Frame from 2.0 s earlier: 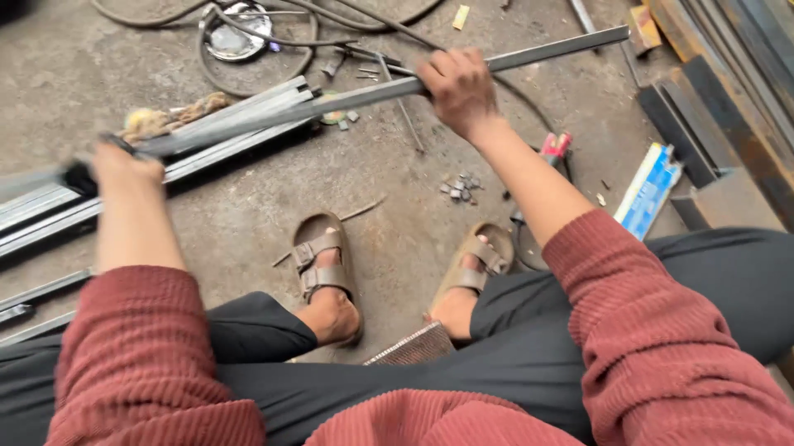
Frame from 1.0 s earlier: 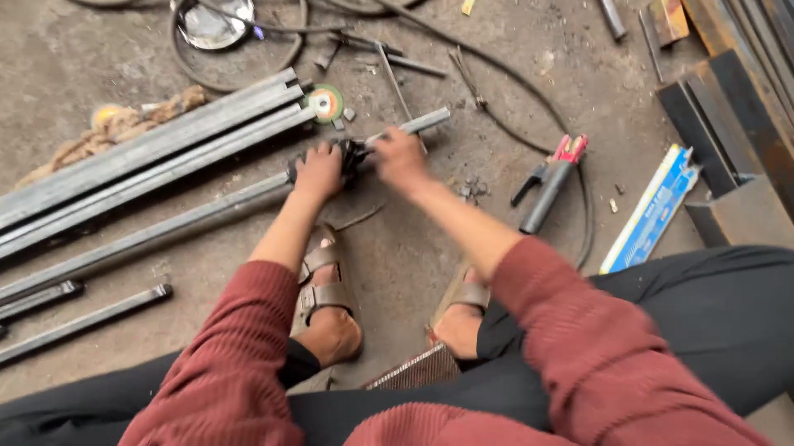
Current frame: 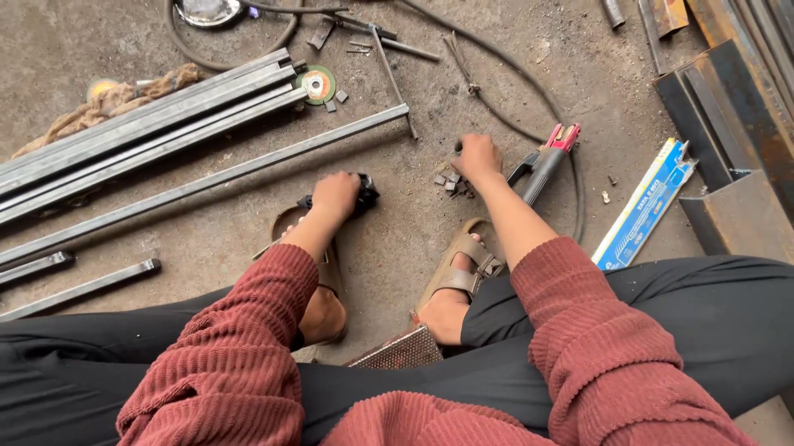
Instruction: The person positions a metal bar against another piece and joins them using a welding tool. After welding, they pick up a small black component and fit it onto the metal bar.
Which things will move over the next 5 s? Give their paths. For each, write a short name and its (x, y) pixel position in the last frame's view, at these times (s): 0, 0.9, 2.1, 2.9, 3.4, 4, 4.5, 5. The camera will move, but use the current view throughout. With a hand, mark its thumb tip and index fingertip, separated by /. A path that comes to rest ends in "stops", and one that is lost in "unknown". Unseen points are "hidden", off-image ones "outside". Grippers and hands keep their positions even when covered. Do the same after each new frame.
black work glove: (357, 193) (334, 32) (348, 138) (349, 139) (350, 137) (358, 141) stops
thin bent metal rod: (310, 217) (409, 39) (296, 187) (292, 181) stops
left hand: (348, 192)/(350, 187) (345, 38)/(336, 14) (337, 143)/(337, 139) (340, 148)/(343, 143) (339, 145)/(343, 143) (346, 152)/(347, 144) stops
right hand: (454, 160)/(461, 150) (397, 102)/(397, 118) (414, 125)/(416, 122) (417, 125)/(415, 118) (412, 131)/(409, 119) (436, 126)/(436, 117) (423, 128)/(421, 122) (420, 136)/(415, 118)

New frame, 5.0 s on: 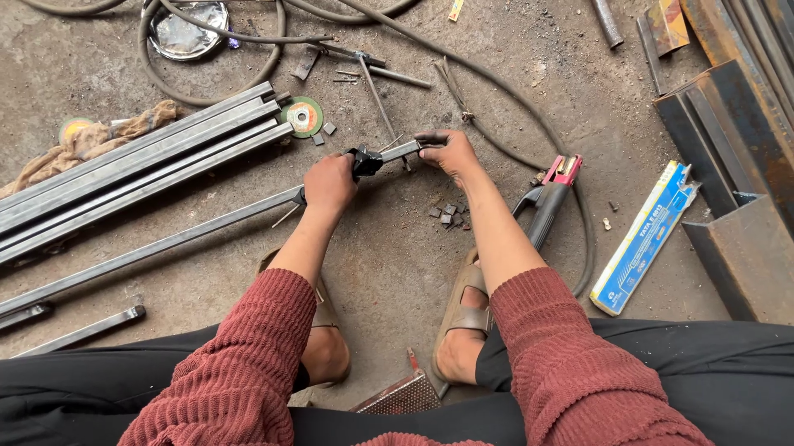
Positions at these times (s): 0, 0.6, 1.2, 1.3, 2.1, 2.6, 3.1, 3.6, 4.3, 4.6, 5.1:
black work glove: (359, 165) (359, 165) (360, 166) (360, 165) (379, 44) (434, 87) (439, 90) stops
thin bent metal rod: (292, 212) (292, 212) (293, 212) (293, 212) outside (440, 42) (451, 47) stops
left hand: (351, 174)/(349, 168) (350, 175)/(350, 168) (349, 173)/(351, 169) (348, 174)/(351, 169) (379, 63)/(382, 42) (429, 99)/(441, 78) (450, 100)/(449, 83) stops

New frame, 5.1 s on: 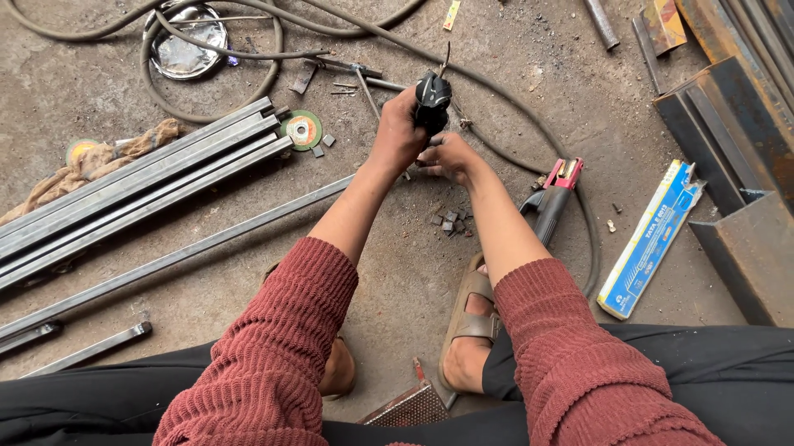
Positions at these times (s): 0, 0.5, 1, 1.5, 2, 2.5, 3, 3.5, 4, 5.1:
black work glove: (432, 103) (433, 104) (435, 103) (442, 105) (441, 103) (438, 105) (443, 108) (449, 106) (444, 105) (435, 117)
red and black welding electrode holder: (553, 203) (553, 203) (553, 203) (558, 204) (513, 193) (454, 203) (449, 204) (454, 202) (471, 189) (493, 182)
thin bent metal rod: (445, 61) (447, 63) (449, 62) (454, 68) (449, 66) (444, 68) (450, 71) (455, 68) (452, 67) (404, 191)
left hand: (438, 114)/(439, 96) (440, 116)/(437, 103) (439, 112)/(440, 101) (441, 115)/(447, 101) (444, 111)/(446, 99) (435, 116)/(440, 101) (442, 118)/(443, 103) (449, 116)/(450, 98) (441, 120)/(444, 104) (430, 135)/(425, 122)
right hand: (421, 155)/(415, 148) (422, 156)/(417, 148) (441, 147)/(441, 133) (525, 190)/(603, 195) (497, 193)/(542, 168) (442, 219)/(478, 176) (436, 223)/(473, 176) (439, 223)/(474, 177) (450, 203)/(499, 164) (471, 187)/(525, 157)

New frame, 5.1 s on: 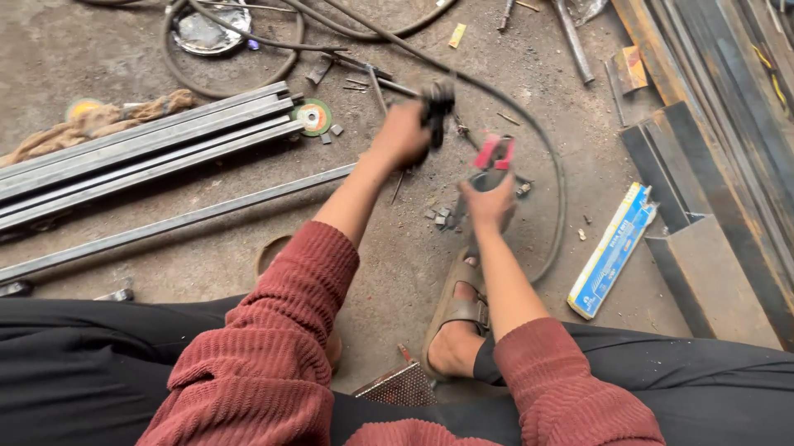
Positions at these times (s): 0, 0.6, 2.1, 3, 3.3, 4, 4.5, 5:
long square steel tube: (198, 218) (202, 212) (202, 210) (213, 205) (214, 198) (216, 198) (206, 203) (207, 201)
black work glove: (434, 114) (340, 166) (353, 164) (352, 163) (349, 156) (359, 160) stops
red and black welding electrode holder: (488, 180) (488, 160) (456, 176) (460, 169) (464, 166) (459, 169) stops
thin bent metal rod: (401, 180) (398, 247) stops
left hand: (427, 130)/(423, 118) (340, 171)/(338, 148) (340, 165)/(341, 155) (344, 174)/(341, 156) (333, 158)/(335, 154) (346, 164)/(348, 144) (349, 161)/(350, 141) (350, 159)/(350, 139)
right hand: (460, 186)/(512, 163) (472, 146)/(491, 146) (434, 179)/(461, 147) (440, 174)/(472, 144) (442, 173)/(471, 149) (438, 174)/(465, 152) (437, 175)/(467, 147) (437, 177)/(461, 153)

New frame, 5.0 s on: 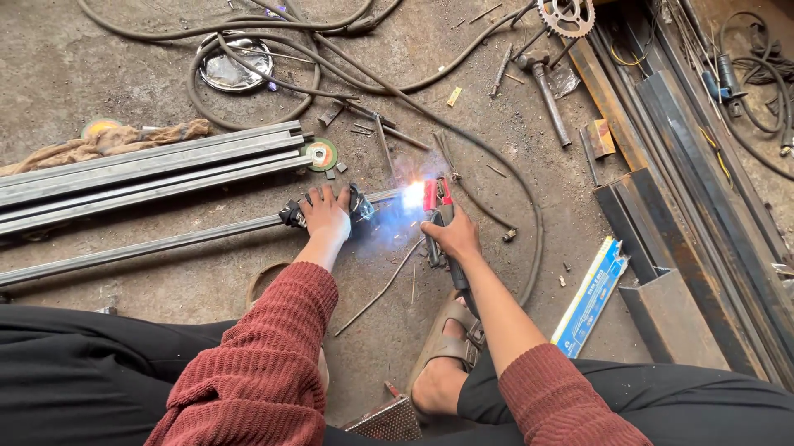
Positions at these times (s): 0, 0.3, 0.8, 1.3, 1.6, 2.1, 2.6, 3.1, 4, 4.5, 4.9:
long square steel tube: (205, 235) (208, 235) (201, 243) (209, 239) (197, 235) (194, 234) (189, 237) (182, 238) (191, 234) stops
black work glove: (352, 207) (354, 206) (350, 207) (292, 217) (335, 207) (337, 201) stops
left hand: (342, 205)/(344, 187) (343, 206)/(345, 188) (339, 220)/(347, 182) (334, 216)/(345, 195) (324, 210)/(327, 195) (336, 215)/(325, 188) (339, 216)/(328, 189) stops
right hand: (423, 227)/(445, 207) (423, 228)/(447, 208) (427, 217)/(467, 193) (428, 219)/(458, 200) (426, 222)/(450, 204) (421, 222)/(444, 206) (417, 224)/(443, 203) (419, 224)/(436, 212) (422, 223)/(446, 203) (422, 225)/(444, 209) (419, 228)/(446, 211)

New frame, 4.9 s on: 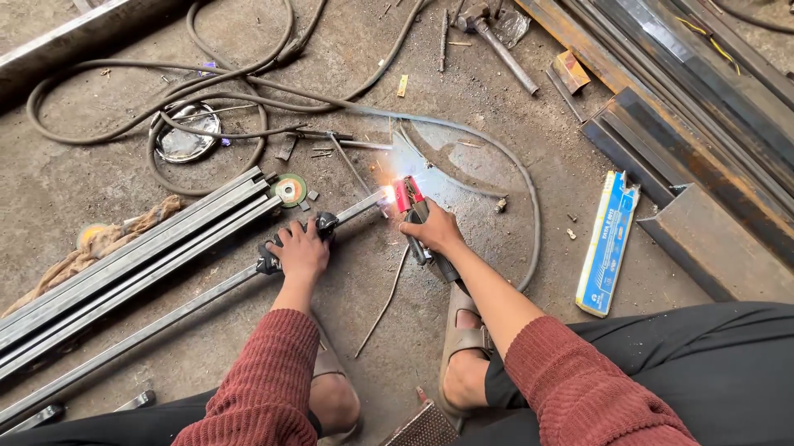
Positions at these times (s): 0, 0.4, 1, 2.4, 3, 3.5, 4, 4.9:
red and black welding electrode holder: (416, 219) (433, 201) (420, 216) (415, 216) (421, 208) (419, 212) (414, 217) (416, 219)
left hand: (330, 240)/(309, 218) (321, 249)/(313, 221) (332, 233)/(312, 214) (330, 236)/(315, 215) (323, 243)/(315, 217) (324, 223)/(311, 225) stops
right hand: (401, 229)/(425, 203) (413, 208)/(435, 183) (403, 223)/(422, 205) (402, 224)/(417, 207) (404, 214)/(421, 194) (404, 217)/(420, 206) (401, 225)/(417, 209) (404, 225)/(418, 213)

